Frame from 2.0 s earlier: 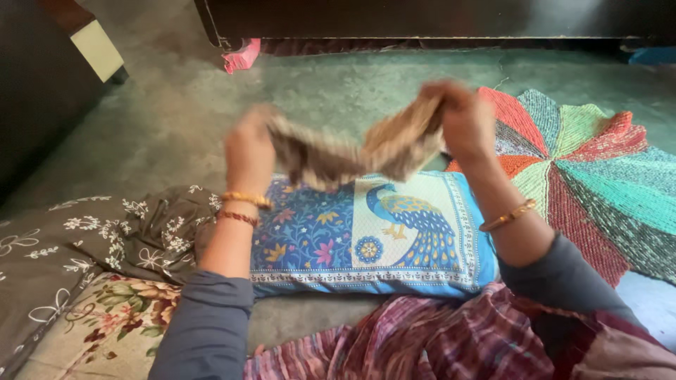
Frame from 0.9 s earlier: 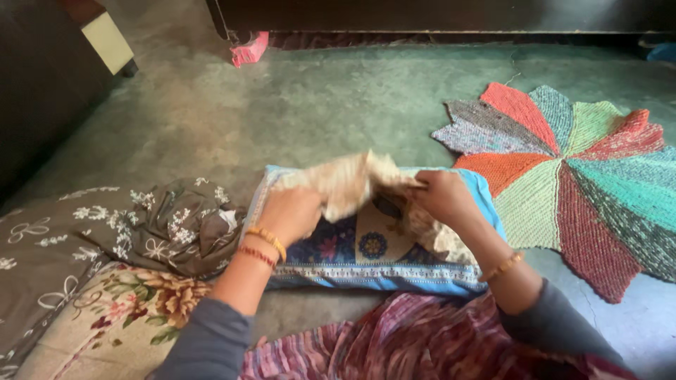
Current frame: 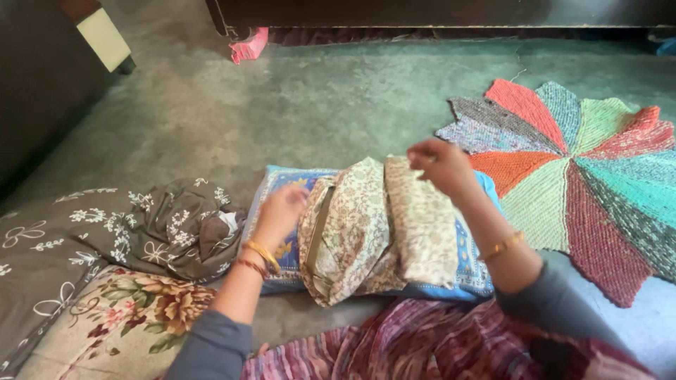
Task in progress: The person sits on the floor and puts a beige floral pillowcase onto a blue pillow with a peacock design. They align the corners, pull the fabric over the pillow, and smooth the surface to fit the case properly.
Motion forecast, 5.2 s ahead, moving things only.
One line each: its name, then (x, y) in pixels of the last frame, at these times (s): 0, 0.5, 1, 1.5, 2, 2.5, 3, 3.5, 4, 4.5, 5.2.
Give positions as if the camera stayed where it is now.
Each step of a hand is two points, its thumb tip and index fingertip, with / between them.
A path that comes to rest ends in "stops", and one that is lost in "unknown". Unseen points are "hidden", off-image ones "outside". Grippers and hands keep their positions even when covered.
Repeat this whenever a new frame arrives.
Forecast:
beige floral pillowcase: (376, 227) (386, 220) (422, 216) (386, 204) (392, 210) (401, 215) (399, 219) (400, 214) (399, 226) (409, 232) (407, 236)
left hand: (303, 199)/(305, 191) (351, 285)/(348, 261) (336, 258)/(337, 252) (255, 224)/(257, 218) (261, 223)/(266, 216) (293, 240)/(292, 229) (322, 257)/(314, 254) (305, 213)/(301, 217) (312, 250)/(289, 236) (303, 246)/(293, 243) (306, 231)/(305, 237)
right hand: (411, 158)/(411, 152) (379, 273)/(372, 263) (390, 228)/(388, 217) (448, 218)/(458, 199) (431, 220)/(447, 204) (366, 260)/(351, 242) (360, 247)/(351, 221) (414, 210)/(417, 195) (457, 203)/(471, 184) (375, 238)/(365, 219) (351, 246)/(342, 222)

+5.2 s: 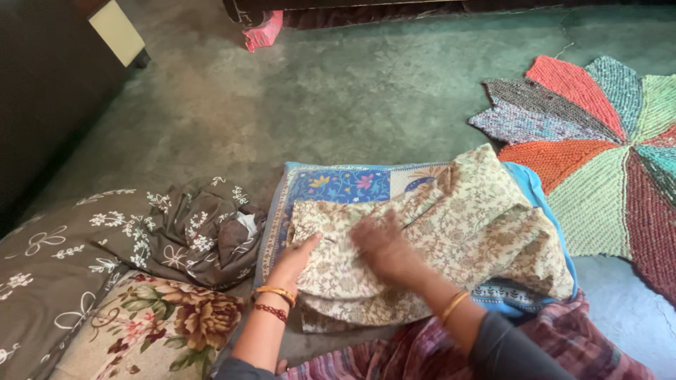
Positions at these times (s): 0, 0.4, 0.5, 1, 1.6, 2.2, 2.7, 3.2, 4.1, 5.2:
beige floral pillowcase: (428, 245) (425, 258) (429, 257) (390, 243) (393, 260) (400, 264) (397, 264) (321, 117) (374, 223) (397, 225)
left hand: (318, 239)/(317, 244) (307, 241)/(310, 230) (307, 243)/(308, 223) (256, 216)/(242, 189) (262, 223)/(260, 210) (263, 215)/(273, 211) (265, 202)/(285, 199) (191, 191)/(202, 165) (291, 258)/(306, 239) (289, 240)/(289, 239)
right hand: (366, 255)/(357, 228) (464, 200)/(474, 177) (402, 230)/(393, 196) (536, 192)/(566, 177) (457, 239)/(458, 228) (444, 235)/(440, 215) (429, 233)/(424, 217) (513, 41)/(517, 37) (469, 256)/(462, 250) (512, 204)/(528, 190)

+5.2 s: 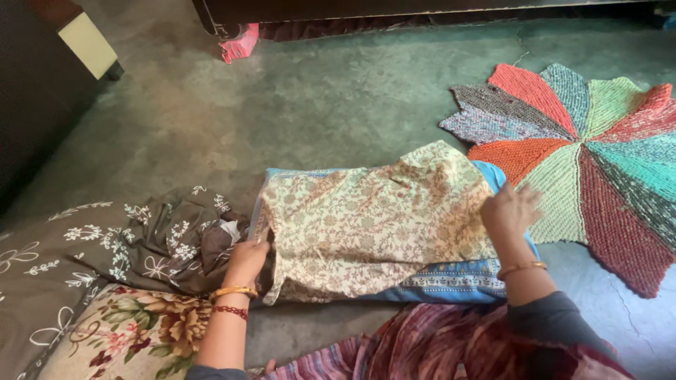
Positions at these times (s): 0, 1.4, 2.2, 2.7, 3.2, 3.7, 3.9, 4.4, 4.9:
beige floral pillowcase: (375, 224) (369, 237) (361, 237) (352, 236) (347, 237) (345, 239) (346, 238) (354, 239) (355, 205)
left hand: (269, 243)/(270, 242) (299, 241)/(294, 236) (289, 232)/(285, 233) (257, 220)/(255, 213) (258, 221)/(259, 216) (265, 226)/(266, 220) (268, 226)/(269, 219) (278, 237)/(263, 234) (269, 194)/(265, 192)
right hand: (480, 198)/(493, 184) (435, 196)/(436, 196) (375, 230)/(365, 222) (425, 201)/(429, 183) (427, 189)/(432, 177) (409, 225)/(407, 203) (418, 221)/(413, 202) (434, 183)/(433, 181) (442, 156)/(436, 160)

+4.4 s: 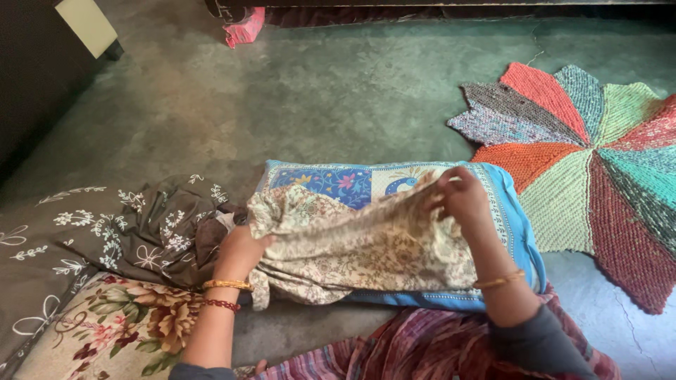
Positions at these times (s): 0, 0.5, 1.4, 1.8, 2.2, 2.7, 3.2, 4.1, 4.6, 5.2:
beige floral pillowcase: (357, 241) (360, 207) (315, 154) (344, 221) (365, 217) (355, 220) (355, 220) (413, 147) (395, 172) (389, 208)
left hand: (278, 236)/(263, 232) (269, 193)/(266, 191) (283, 235)/(288, 215) (278, 263)/(283, 243) (320, 246)/(303, 223) (329, 236)/(310, 232) (338, 241)/(334, 249) (291, 217)/(301, 200) (279, 203)/(283, 190) (328, 251)/(314, 207)
right hand: (443, 185)/(442, 183) (457, 159)/(449, 162) (447, 217)/(440, 213) (459, 217)/(451, 205) (504, 188)/(504, 166) (402, 230)/(393, 218) (389, 230)/(390, 218) (428, 199)/(430, 197) (462, 191)/(463, 166) (418, 224)/(415, 202)

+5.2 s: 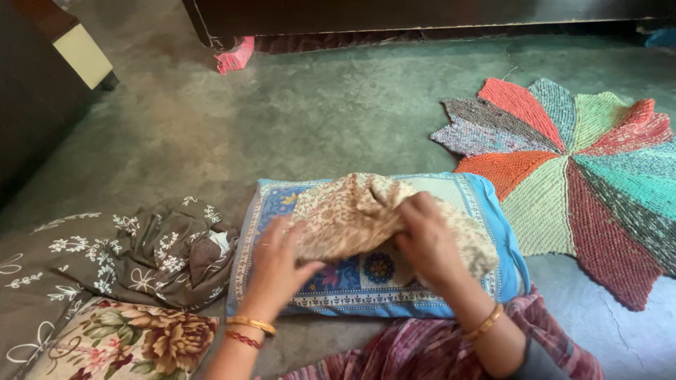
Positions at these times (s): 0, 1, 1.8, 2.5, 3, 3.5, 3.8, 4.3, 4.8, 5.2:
beige floral pillowcase: (375, 220) (360, 210) (249, 204) (171, 167) (230, 250) (235, 254) (230, 251) (229, 254) (234, 249) (238, 251)
blue peacock pillow: (378, 251) (378, 251) (378, 251) (378, 251) (378, 251) (378, 251) (378, 251) (377, 248) (384, 233) (457, 153)
left hand: (318, 264)/(303, 222) (300, 244)/(307, 240) (207, 217)/(217, 207) (235, 114)/(210, 100) (295, 252)/(297, 237) (310, 287)/(315, 272) (311, 295)/(311, 279) (309, 296)/(309, 280) (305, 295)/(310, 273) (296, 291)/(298, 269)
right hand: (403, 234)/(399, 213) (407, 144)/(400, 135) (312, 249)/(313, 197) (236, 243)/(237, 228) (378, 263)/(371, 242) (364, 307)/(345, 264) (365, 286)/(346, 258) (382, 273)/(384, 287) (406, 234)/(413, 234) (467, 113)/(466, 97)

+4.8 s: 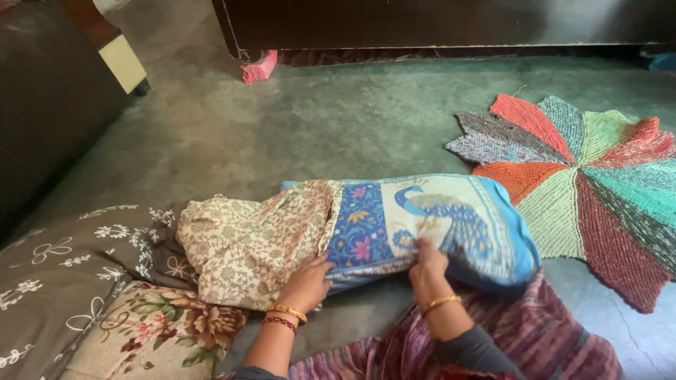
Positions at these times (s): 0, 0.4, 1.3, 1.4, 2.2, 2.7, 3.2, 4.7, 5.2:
beige floral pillowcase: (259, 243) (262, 245) (234, 253) stops
blue peacock pillow: (399, 230) (469, 154) (419, 240) (420, 239) (426, 248) stops
left hand: (327, 282)/(332, 263) (318, 279)/(320, 260) (324, 296)/(312, 290) (322, 290)/(311, 285) (340, 263)/(345, 246) (337, 270)/(344, 254) (335, 272)/(342, 255) (344, 269)/(341, 266) (342, 271)/(340, 271)
right hand: (419, 232)/(425, 233) (478, 119)/(477, 105) (393, 279)/(388, 277) (391, 283)/(392, 280) (407, 235)/(396, 227) (398, 256)/(388, 253) (398, 255)/(389, 243) (392, 280)/(381, 252) (395, 268)/(378, 255)

